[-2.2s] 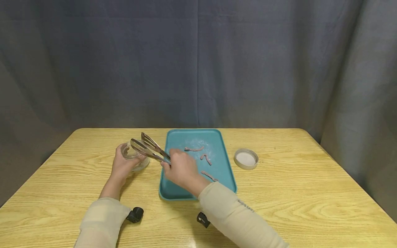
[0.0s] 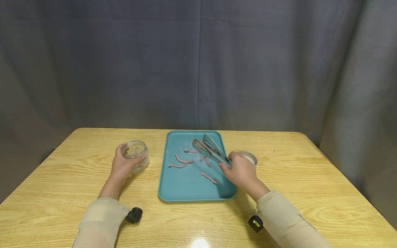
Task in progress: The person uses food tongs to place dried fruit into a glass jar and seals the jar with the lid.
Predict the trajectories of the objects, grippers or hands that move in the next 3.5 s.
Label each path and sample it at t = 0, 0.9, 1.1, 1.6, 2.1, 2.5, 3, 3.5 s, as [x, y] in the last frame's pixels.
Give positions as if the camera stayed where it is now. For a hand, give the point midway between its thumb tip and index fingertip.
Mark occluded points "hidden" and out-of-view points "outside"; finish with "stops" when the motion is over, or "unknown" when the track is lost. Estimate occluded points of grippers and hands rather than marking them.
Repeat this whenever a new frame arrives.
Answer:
metal food tongs: [218, 156] [222, 164] [223, 165] [222, 166] [223, 167] [225, 161] [224, 143] [211, 132]
bent pink dried fruit strip: [205, 160] hidden hidden hidden hidden [207, 150] [205, 132] [192, 121]
right hand: [224, 162] [228, 170] [229, 171] [229, 171] [229, 171] [231, 167] [230, 151] [218, 141]

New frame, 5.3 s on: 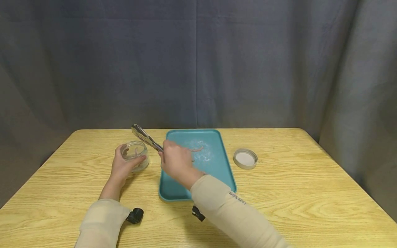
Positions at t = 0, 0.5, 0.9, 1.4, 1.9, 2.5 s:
metal food tongs: [153, 143] [149, 151] [149, 153] [148, 153] [152, 148] [173, 141]
right hand: [166, 151] [161, 158] [160, 160] [161, 160] [163, 154] [182, 150]

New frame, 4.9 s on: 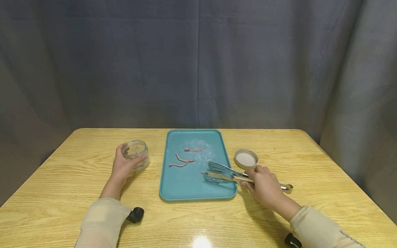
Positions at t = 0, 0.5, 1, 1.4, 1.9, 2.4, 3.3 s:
metal food tongs: [239, 177] [244, 177] [245, 175] [246, 173] [246, 155] [237, 138] [200, 124]
straight pink dried fruit strip: [210, 176] [207, 174] [208, 172] [207, 168] [206, 146] [198, 127] [164, 118]
right hand: [241, 177] [245, 177] [246, 175] [246, 173] [246, 156] [238, 140] [202, 127]

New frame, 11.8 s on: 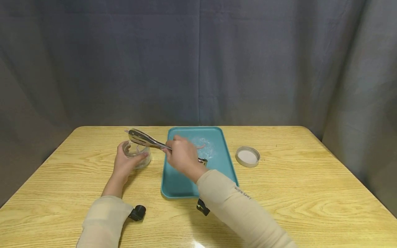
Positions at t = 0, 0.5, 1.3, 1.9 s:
metal food tongs: [162, 145] [162, 150] [165, 147] [181, 141]
right hand: [167, 148] [166, 152] [169, 148] [184, 144]

